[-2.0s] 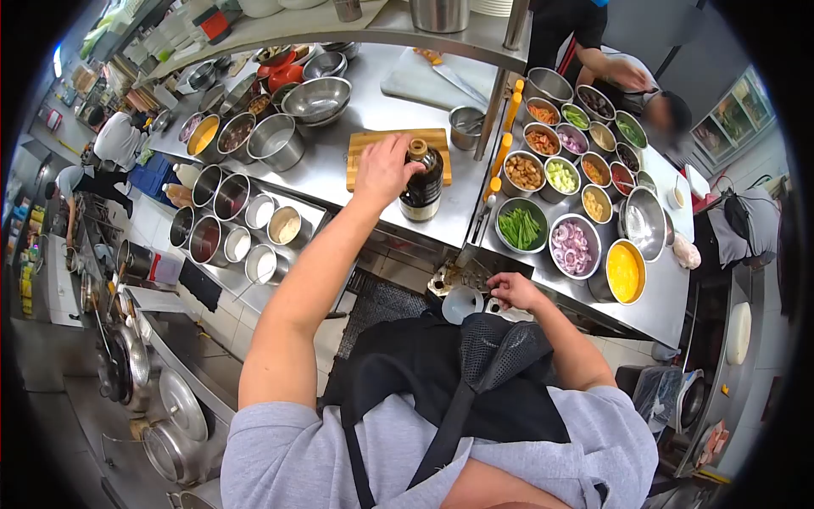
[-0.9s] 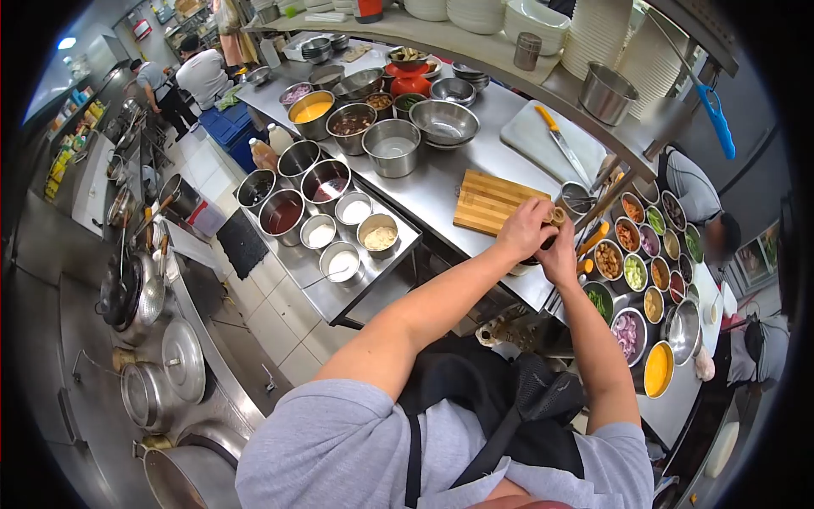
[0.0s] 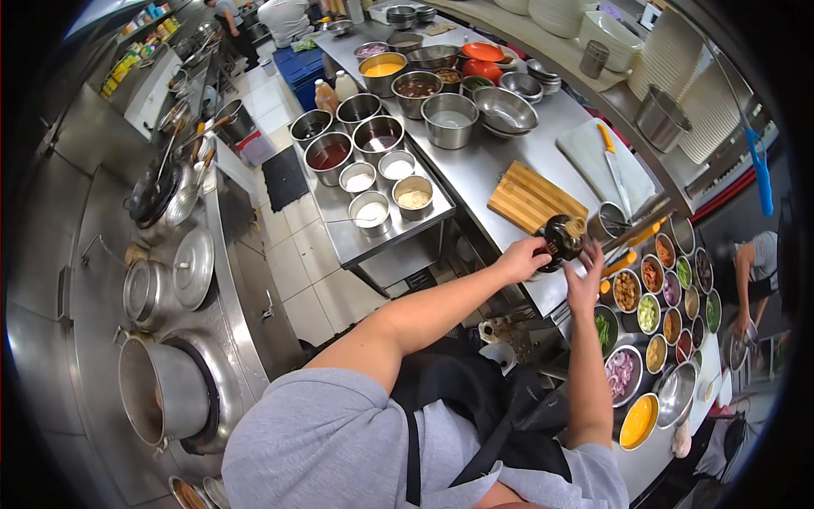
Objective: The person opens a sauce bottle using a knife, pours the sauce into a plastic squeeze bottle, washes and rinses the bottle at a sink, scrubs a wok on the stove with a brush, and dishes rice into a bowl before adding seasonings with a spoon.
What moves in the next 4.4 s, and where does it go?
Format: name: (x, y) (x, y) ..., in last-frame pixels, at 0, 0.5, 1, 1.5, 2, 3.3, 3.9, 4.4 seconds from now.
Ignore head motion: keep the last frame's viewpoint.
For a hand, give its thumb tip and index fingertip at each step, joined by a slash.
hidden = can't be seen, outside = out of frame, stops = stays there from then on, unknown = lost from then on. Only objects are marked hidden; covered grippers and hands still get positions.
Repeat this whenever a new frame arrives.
large dark soy sauce bottle: (557, 242) (548, 245) (544, 248) (493, 254) (416, 231) (239, 91) (314, 41) (338, 34)
translucent plastic squeeze bottle: (346, 88) (346, 88) (346, 88) (346, 88) (346, 88) (314, 48) (284, 52) (286, 48)
small white squeeze bottle cap: (341, 75) (341, 75) (341, 75) (341, 75) (341, 75) (313, 37) (284, 44) (286, 40)
left hand: (547, 259)/(546, 249) (452, 250)/(463, 237) (198, 264)/(200, 258) (178, 152)/(181, 147) (266, 78)/(271, 76) (310, 41)/(314, 42) (281, 47)/(282, 47) (284, 42)/(284, 44)
right hand: (562, 268)/(589, 243) (539, 259)/(542, 241) (559, 239)/(554, 245) (509, 241)/(506, 256) (431, 220)/(427, 233) (223, 85)/(227, 92) (310, 35)/(311, 38) (335, 28)/(334, 33)

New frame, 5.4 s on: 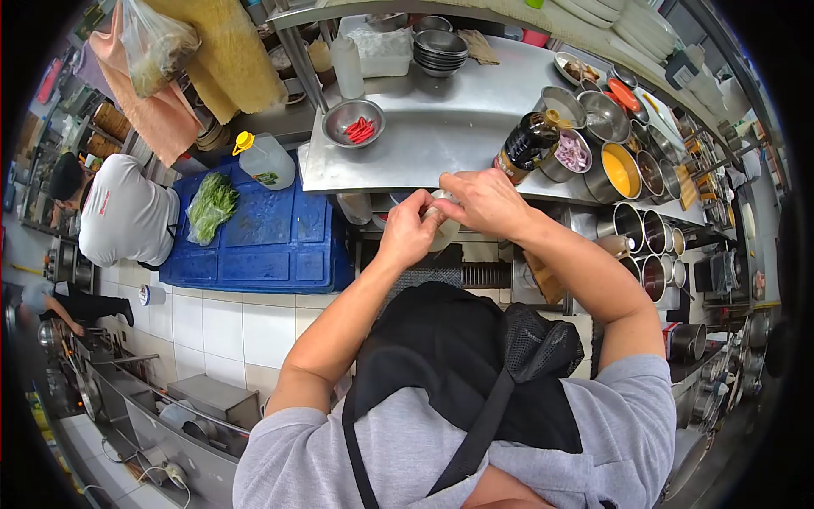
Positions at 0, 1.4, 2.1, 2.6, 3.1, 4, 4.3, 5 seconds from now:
large dark soy sauce bottle: (527, 146) (527, 146) (528, 145) (574, 273) (597, 488) outside outside outside
translucent plastic squeeze bottle: (443, 227) (436, 236) (444, 240) (449, 250) (552, 343) (562, 505) (564, 503) (572, 498)
small white squeeze bottle cap: (440, 197) (464, 165) (459, 159) (459, 159) (459, 159) hidden hidden hidden
left hand: (444, 209)/(432, 209) (433, 235)/(423, 234) (439, 235)/(429, 239) (440, 240)/(438, 239) (562, 336)/(559, 333) (564, 508)/(566, 505) (565, 507)/(568, 504) (597, 465)/(601, 468)
right hand: (440, 204)/(456, 192) (466, 168)/(469, 155) (542, 162)/(545, 150) (583, 284)/(584, 284) (591, 500)/(593, 499) outside outside outside

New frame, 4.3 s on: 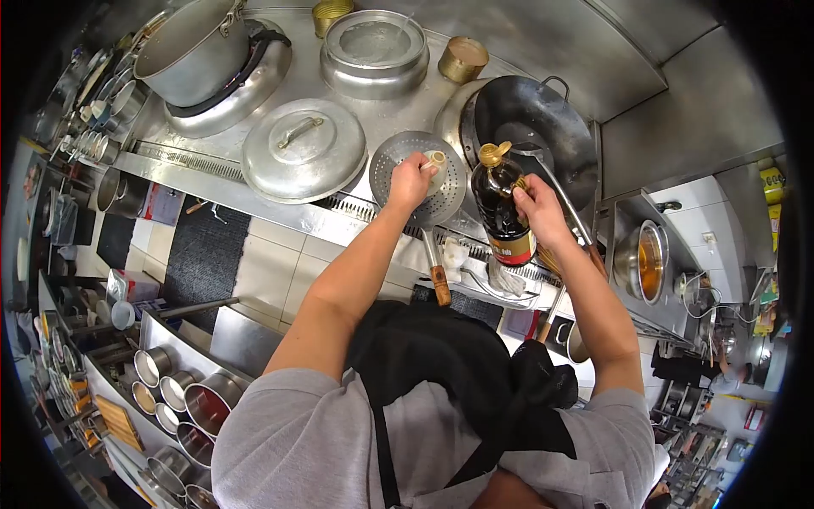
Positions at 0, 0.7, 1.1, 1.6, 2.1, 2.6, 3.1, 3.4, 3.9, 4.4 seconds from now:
left hand: (435, 168)/(425, 165) (360, 216)/(350, 198) (320, 267)/(310, 256) (314, 271)/(307, 262) (315, 275)/(307, 267) (311, 278)/(304, 272) (309, 285)/(303, 279) (309, 287)/(303, 281) (308, 287)/(301, 281) (306, 300)/(300, 296)
right hand: (513, 190)/(519, 197) (486, 185)/(498, 188) (483, 186)/(498, 189) (482, 183)/(497, 188) stops

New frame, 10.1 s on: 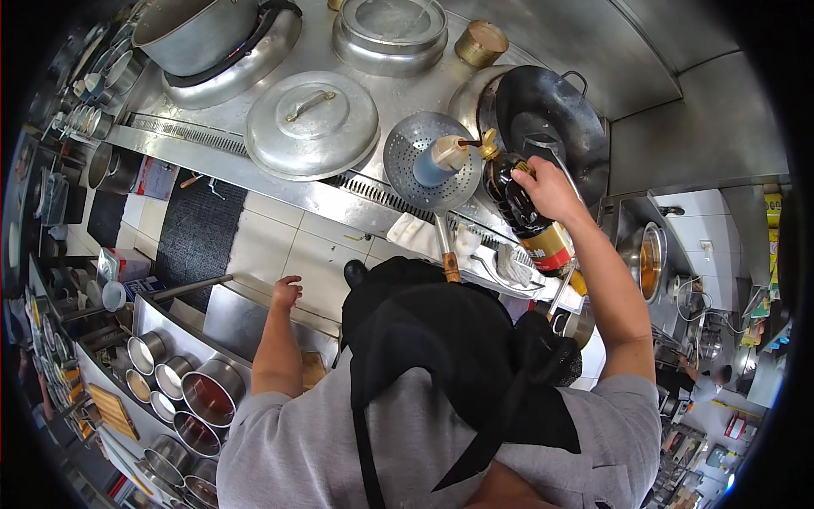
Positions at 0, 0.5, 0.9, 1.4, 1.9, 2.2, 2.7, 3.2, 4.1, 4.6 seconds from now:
large dark soy sauce bottle: (527, 207) (527, 207) (528, 207) (528, 208) (526, 207) (524, 207) (521, 207) (511, 203) (537, 254) (474, 388)
left hand: (299, 289)/(301, 278) (299, 290)/(303, 279) (302, 289)/(303, 279) (300, 288)/(304, 278) (300, 289)/(305, 279) (297, 291)/(303, 280) (297, 289)/(303, 279) (305, 265)/(306, 253) (514, 194)/(498, 139) (437, 435)/(389, 407)
right hand: (514, 172)/(530, 176) (515, 172)/(530, 177) (517, 171)/(531, 176) (516, 172)/(530, 176) (513, 171)/(528, 176) (511, 171)/(525, 176) (509, 171)/(523, 176) (509, 174)/(522, 180) (545, 245)/(548, 241) (485, 380)/(493, 366)

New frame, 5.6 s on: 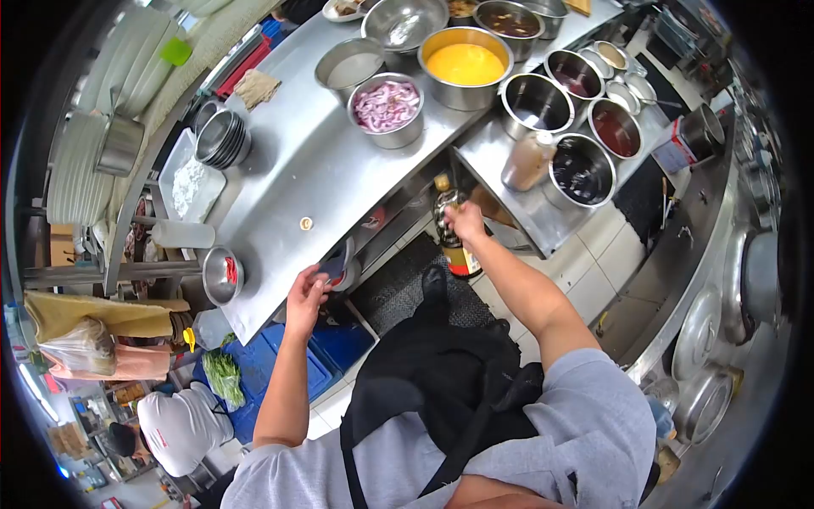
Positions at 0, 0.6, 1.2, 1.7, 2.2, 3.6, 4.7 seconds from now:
translucent plastic squeeze bottle: (659, 417) (659, 417) (659, 417) (659, 417) (659, 417) (657, 430) (702, 401)
small white squeeze bottle cap: (307, 224) (305, 221) (327, 207) (606, 283) (682, 440) hidden (715, 406)
left hand: (324, 281)/(321, 266) (315, 229)/(304, 207) (342, 205)/(342, 195) (603, 298)/(607, 279) (677, 444)/(687, 439) (672, 448)/(678, 445) (699, 409)/(707, 398)
right hand: (447, 208)/(454, 213) (428, 147)/(426, 143) (477, 239)/(479, 223) (628, 423)/(635, 409) (615, 491)/(622, 480) (660, 423)/(666, 422) (692, 421)/(702, 401)

